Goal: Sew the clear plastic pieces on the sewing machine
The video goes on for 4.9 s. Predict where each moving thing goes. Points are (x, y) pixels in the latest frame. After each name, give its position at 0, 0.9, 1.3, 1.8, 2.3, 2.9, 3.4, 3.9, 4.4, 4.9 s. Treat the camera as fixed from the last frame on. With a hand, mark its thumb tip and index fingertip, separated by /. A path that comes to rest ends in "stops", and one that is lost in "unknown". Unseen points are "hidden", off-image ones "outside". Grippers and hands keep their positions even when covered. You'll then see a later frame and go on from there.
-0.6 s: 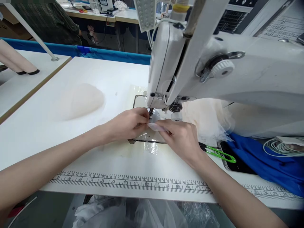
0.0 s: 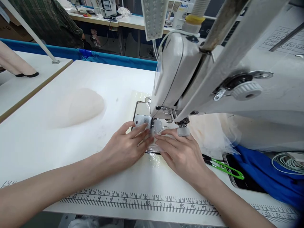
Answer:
sheer translucent piece: (152, 138) (151, 135) (151, 133) (150, 129) (151, 126) (146, 130) (152, 133) (150, 131) (149, 130) (150, 135)
left hand: (146, 142)/(155, 138) (145, 137)/(153, 133) (146, 135)/(153, 131) (146, 133)/(153, 129) (146, 133)/(148, 125) (140, 126)/(142, 122) (151, 146)/(153, 131) (153, 148)/(153, 131) (148, 143)/(150, 134) (147, 144)/(152, 136)
right hand: (163, 143)/(156, 144) (158, 142)/(154, 135) (158, 140)/(155, 133) (157, 136)/(155, 130) (161, 133)/(160, 128) (170, 142)/(155, 137) (171, 140)/(156, 135) (171, 140)/(155, 132) (165, 137)/(156, 130) (155, 144)/(153, 140)

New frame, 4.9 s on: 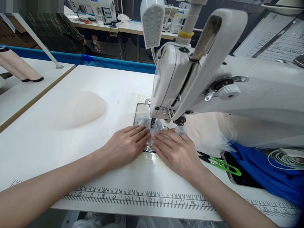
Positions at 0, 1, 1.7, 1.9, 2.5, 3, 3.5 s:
sheer translucent piece: (150, 134) (150, 131) (150, 127) (150, 126) (148, 125) (138, 128) (82, 160)
left hand: (148, 143)/(153, 135) (148, 140)/(152, 133) (148, 143)/(152, 136) (148, 142)/(152, 134) (148, 133)/(152, 125) (132, 130)/(132, 136) (74, 143)/(78, 144)
right hand: (156, 143)/(154, 139) (155, 141)/(154, 136) (156, 140)/(154, 135) (156, 139)/(154, 133) (156, 136)/(156, 130) (158, 142)/(151, 130) (96, 136)/(105, 148)

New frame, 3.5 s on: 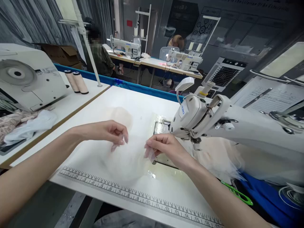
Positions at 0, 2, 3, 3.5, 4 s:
sheer translucent piece: hidden (215, 158) (201, 201) (169, 182) (165, 173)
left hand: (125, 143)/(125, 144) (156, 164)/(160, 164) (202, 196)/(190, 188) (173, 159)/(166, 172) (172, 160)/(167, 160)
right hand: (145, 140)/(145, 150) (235, 167)/(223, 160) (193, 170)/(212, 189) (178, 174)/(177, 180) (175, 158)/(175, 162)

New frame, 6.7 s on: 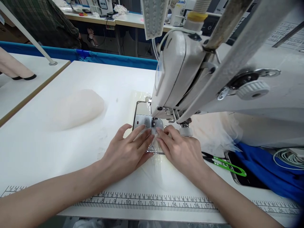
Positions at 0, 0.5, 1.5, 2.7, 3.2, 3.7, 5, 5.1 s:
sheer translucent piece: (155, 151) (154, 146) (153, 146) (156, 146) (154, 142) (155, 137) (151, 134) (151, 133)
left hand: (152, 149)/(154, 136) (153, 144)/(155, 132) (148, 157)/(147, 145) (152, 150)/(153, 151) (148, 156)/(156, 147) (148, 141)/(157, 133) (148, 144)/(155, 141) (147, 145)/(156, 141)
right hand: (160, 136)/(159, 129) (160, 134)/(159, 125) (164, 152)/(162, 147) (165, 147)/(160, 148) (165, 148)/(157, 150) (165, 135)/(158, 134) (161, 142)/(155, 142) (161, 142)/(155, 142)

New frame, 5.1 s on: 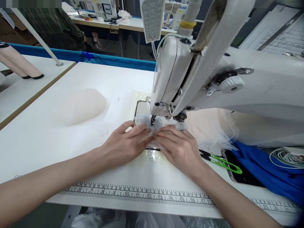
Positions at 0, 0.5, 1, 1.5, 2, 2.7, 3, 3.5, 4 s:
sheer translucent piece: (150, 129) (151, 128) (150, 127) (150, 126) (149, 123) (151, 131) stops
left hand: (146, 140)/(154, 137) (147, 134)/(154, 131) (146, 135)/(153, 132) (147, 131)/(152, 129) (147, 129)/(151, 126) (147, 131)/(146, 129) (148, 135)/(151, 130) (152, 145)/(154, 129) (155, 147)/(154, 128)
right hand: (159, 139)/(154, 138) (161, 133)/(155, 133) (160, 135)/(155, 133) (159, 132)/(155, 130) (159, 131)/(154, 127) (167, 136)/(152, 134) (160, 135)/(154, 135) (159, 132)/(156, 126) (159, 131)/(156, 126)

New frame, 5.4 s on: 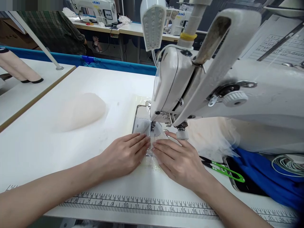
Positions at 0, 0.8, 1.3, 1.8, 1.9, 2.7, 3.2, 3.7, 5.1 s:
sheer translucent piece: (152, 141) (151, 139) (151, 137) (150, 134) (150, 133) (151, 130) (150, 131) (149, 148) (152, 149)
left hand: (144, 153)/(151, 146) (145, 148)/(151, 141) (144, 147)/(150, 141) (146, 145)/(149, 137) (147, 145)/(150, 135) (150, 145)/(150, 130) (149, 137)/(148, 124) (147, 152)/(140, 141) (145, 147)/(150, 146)
right hand: (159, 153)/(153, 151) (159, 147)/(152, 143) (159, 148)/(152, 145) (157, 145)/(153, 141) (157, 143)/(153, 139) (157, 139)/(154, 134) (157, 142)/(155, 137) (154, 162)/(141, 170) (157, 150)/(154, 146)

